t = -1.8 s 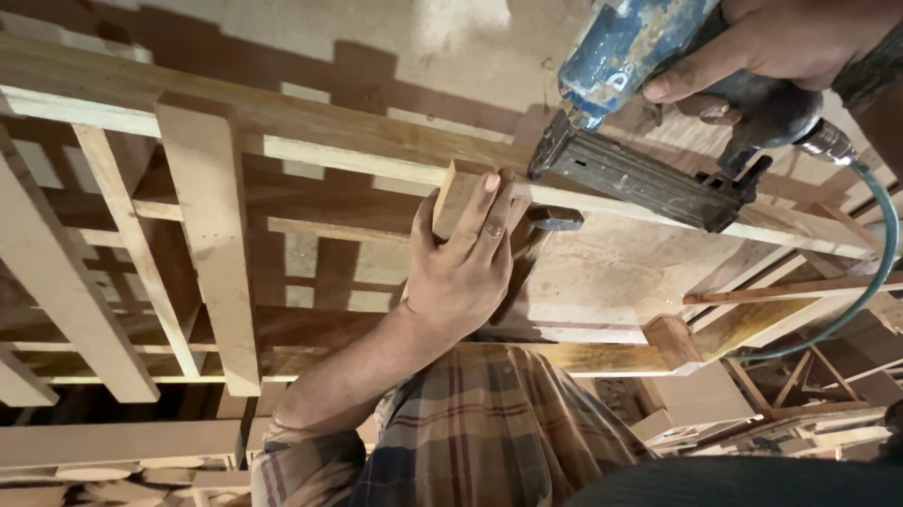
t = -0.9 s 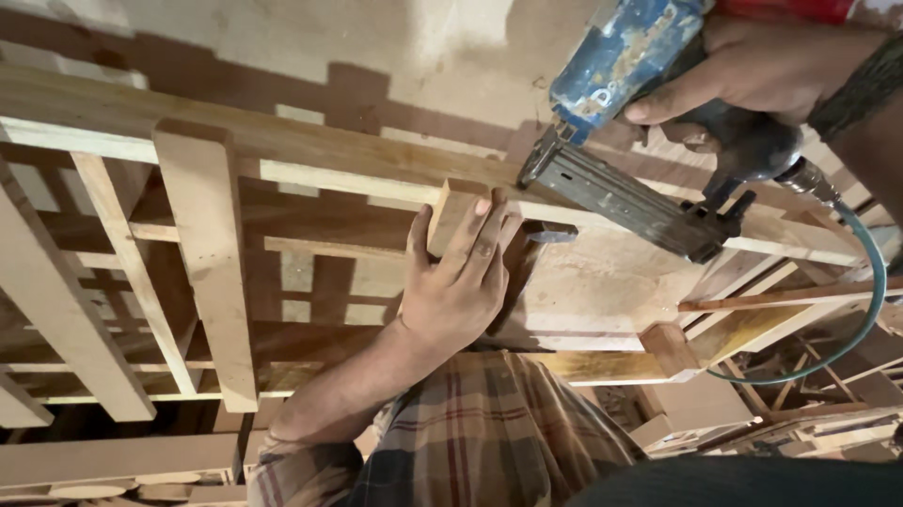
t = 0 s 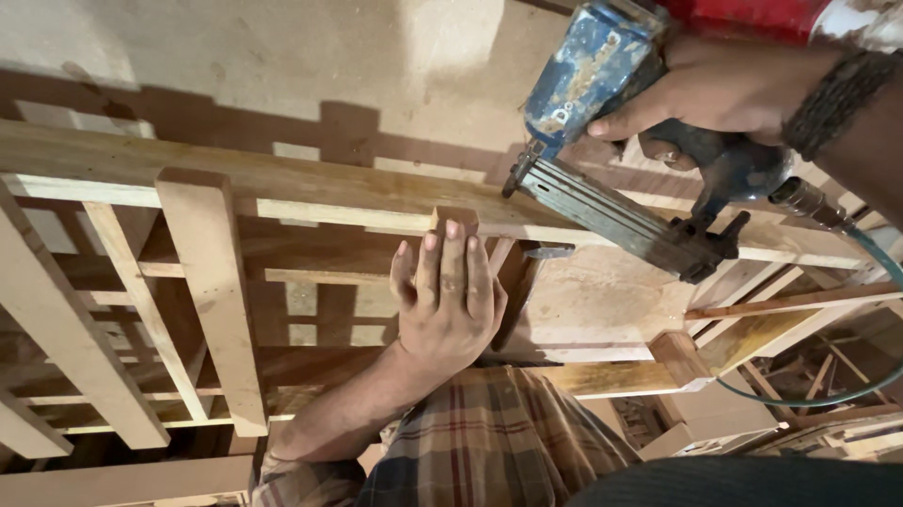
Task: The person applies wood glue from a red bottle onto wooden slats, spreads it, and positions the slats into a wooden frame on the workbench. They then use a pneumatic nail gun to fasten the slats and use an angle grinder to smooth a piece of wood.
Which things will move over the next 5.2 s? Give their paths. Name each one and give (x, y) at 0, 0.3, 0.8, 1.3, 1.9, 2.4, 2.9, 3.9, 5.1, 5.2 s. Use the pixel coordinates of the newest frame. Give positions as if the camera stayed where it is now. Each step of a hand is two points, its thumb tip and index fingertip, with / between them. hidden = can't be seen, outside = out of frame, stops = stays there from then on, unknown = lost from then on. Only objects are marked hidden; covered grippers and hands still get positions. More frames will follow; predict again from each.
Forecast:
blue pneumatic nail gun: (635, 141) (603, 150) (694, 334) (659, 455) (690, 492) (690, 492) (690, 492) (725, 385) (748, 310) (748, 310)
light wooden plank: (801, 300) (801, 300) (801, 300) (801, 300) (826, 297) (807, 401) outside outside (797, 440) (784, 430)
left hand: (480, 271)/(471, 237) (493, 269)/(472, 229) (503, 243)/(466, 200) (518, 366)/(524, 358) outside outside (525, 423)/(522, 397) (731, 458)/(741, 425) (700, 373)/(717, 368) (688, 364)/(735, 359)
right hand: (600, 134)/(594, 98) (605, 125)/(615, 112) (727, 280)/(729, 241) (606, 337)/(634, 313) (762, 231)/(861, 234) (767, 283)/(850, 248) (629, 429)/(646, 375) (706, 375)/(728, 368) (745, 380)/(788, 358) (757, 378)/(793, 361)

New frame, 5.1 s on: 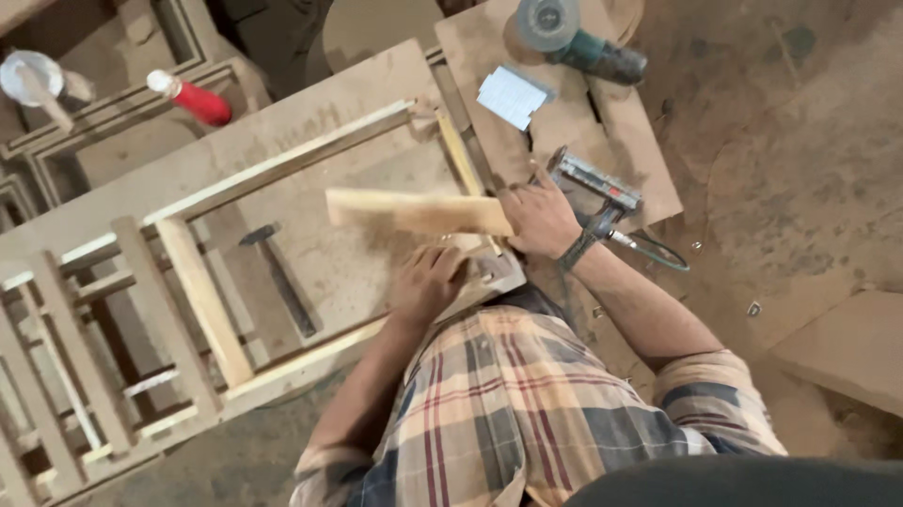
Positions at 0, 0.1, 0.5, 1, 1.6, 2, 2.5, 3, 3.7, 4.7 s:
light wooden plank: (420, 213) (428, 219) (408, 188) (404, 168) (407, 159) (394, 143) (402, 147) (399, 151) stops
teal angle grinder: (578, 42) (578, 42) (571, 38) (631, 120) (553, 142) (547, 124) (562, 123) (456, 107) (443, 118) (442, 92)
left hand: (462, 256)/(454, 238) (433, 254)/(419, 216) (411, 243)/(378, 220) (415, 219)/(375, 192) (411, 210)/(386, 188) (409, 191)/(381, 164) (415, 204)/(388, 183) (420, 204)/(394, 188) stops
right hand: (501, 231)/(495, 188) (508, 222)/(496, 186) (581, 67)/(597, 24) (646, 156)/(631, 156) (585, 170)/(565, 136) (550, 138)/(542, 86) (559, 138)/(562, 85) (480, 130)/(469, 73) (469, 129)/(457, 73) (465, 116)/(456, 60)

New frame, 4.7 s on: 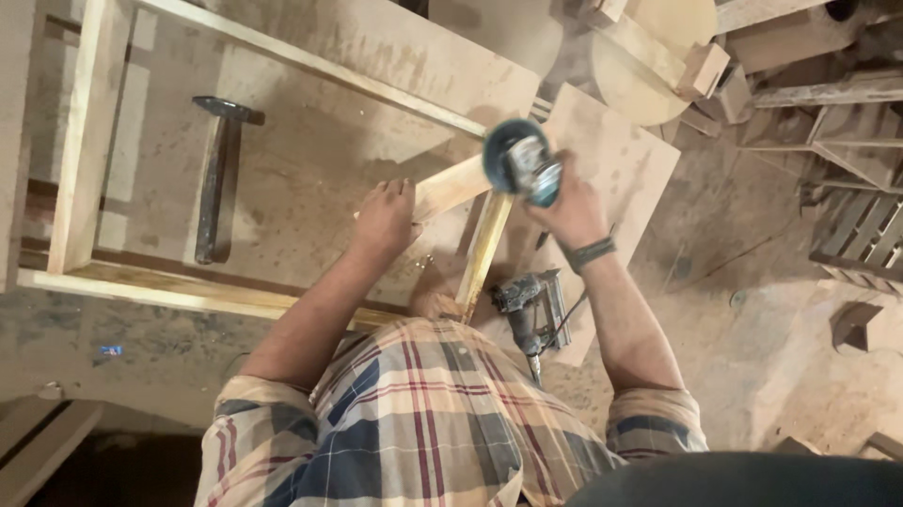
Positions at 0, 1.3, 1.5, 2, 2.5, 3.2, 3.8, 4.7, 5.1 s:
light wooden plank: (451, 186) (445, 184) (453, 176) (453, 176) (405, 212) (99, 119) (450, 214) (503, 268) (545, 409)
teal angle grinder: (528, 165) (531, 160) (571, 162) (602, 219) (598, 236) stops
small wooden slat lattice: hidden hidden hidden hidden outside outside outside (282, 195) (427, 237)
left hand: (417, 228)/(409, 187) (398, 225)/(391, 200) (399, 223)/(390, 198) (413, 255)/(410, 233) (392, 318)/(407, 270) (202, 282)/(228, 230) outside (354, 221)/(322, 206) (459, 244)/(439, 235)
right hand: (527, 202)/(560, 154) (527, 206)/(566, 149) (560, 201)/(618, 152) (592, 208)/(637, 188) outside (161, 324)/(191, 258) (443, 244)/(464, 243) (477, 321)/(492, 325) (513, 433)/(516, 444)

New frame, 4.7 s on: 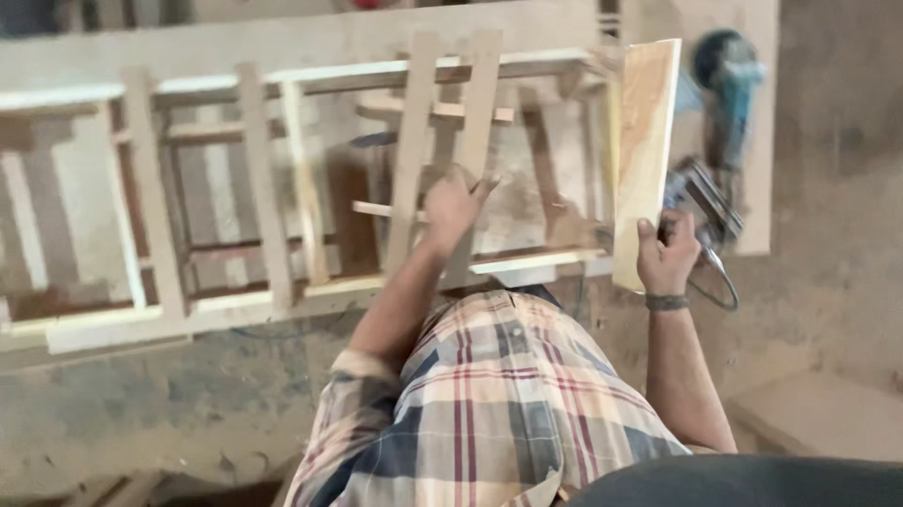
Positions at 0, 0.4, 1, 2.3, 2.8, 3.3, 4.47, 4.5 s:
light wooden plank: (645, 162) (759, 299) (704, 180) (458, 178) (460, 158) (450, 150) (468, 172) (468, 175)
small wooden slat lattice: (440, 158) (561, 160) (563, 163) (568, 173) (568, 173) (579, 159) (570, 149) (568, 150)
left hand: (493, 179)/(462, 184) (589, 172)/(566, 176) (539, 189)/(504, 168) (434, 168)/(478, 171) (467, 181)/(448, 166) (464, 170)/(442, 154) (495, 233)/(476, 205) (495, 233)/(475, 202)
right hand: (641, 221)/(658, 222) (732, 334)/(741, 347) (693, 239)/(705, 241) (623, 441)/(617, 438) (616, 228)/(628, 238) (582, 203)/(606, 164) (585, 210)/(600, 190) (584, 210)/(599, 190)

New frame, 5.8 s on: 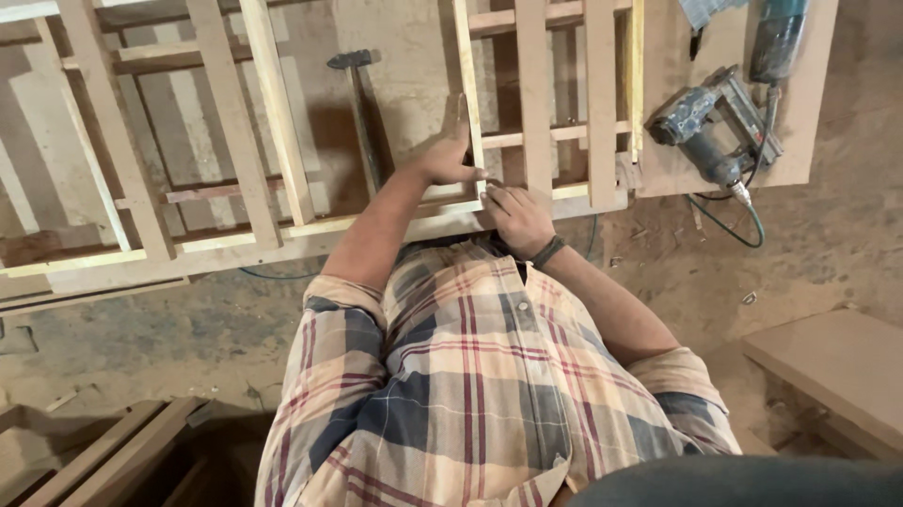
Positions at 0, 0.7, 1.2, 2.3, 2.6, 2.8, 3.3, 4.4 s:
blue pneumatic nail gun: (711, 131) (711, 131) (708, 143) (444, 270) stops
light wooden plank: (470, 92) (468, 80) (452, 135) (448, 152) (449, 148) (449, 150) (450, 147) (445, 132)
left hand: (489, 177)/(461, 90) (493, 184)/(486, 118) (467, 198)/(452, 149) (464, 187)/(457, 143) (464, 188)/(445, 115) (464, 188)/(447, 118) (464, 188)/(444, 113) (462, 186)/(439, 108)
right hand: (492, 219)/(483, 195) (516, 211)/(511, 196) (677, 161)/(719, 116) (450, 280)/(432, 272) (452, 278)/(432, 270) (452, 278)/(431, 270) (453, 278)/(431, 270) (449, 271)/(430, 268)

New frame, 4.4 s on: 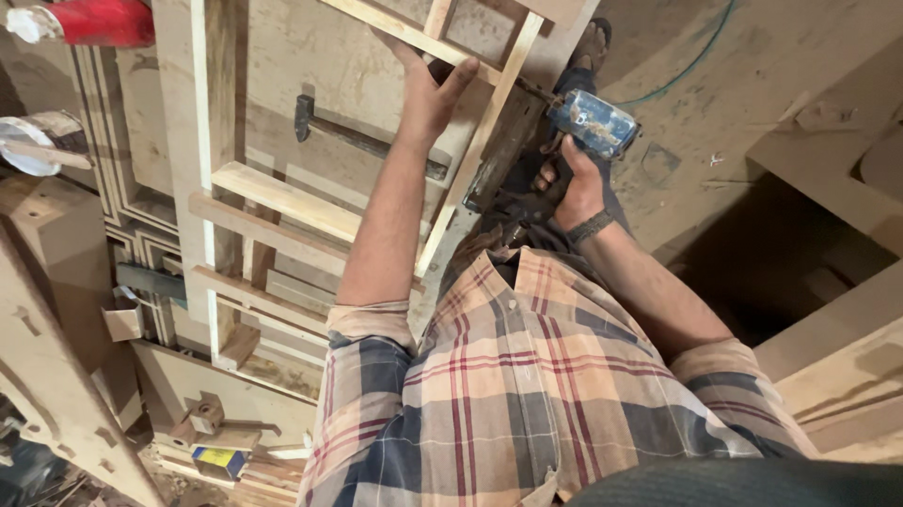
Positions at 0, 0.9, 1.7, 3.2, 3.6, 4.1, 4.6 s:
blue pneumatic nail gun: (557, 145) outside hidden outside outside outside outside
light wooden plank: (412, 35) outside outside outside outside outside outside
left hand: (480, 57)/(388, 20) outside outside outside outside outside outside
right hand: (570, 136)/(553, 154) outside unknown

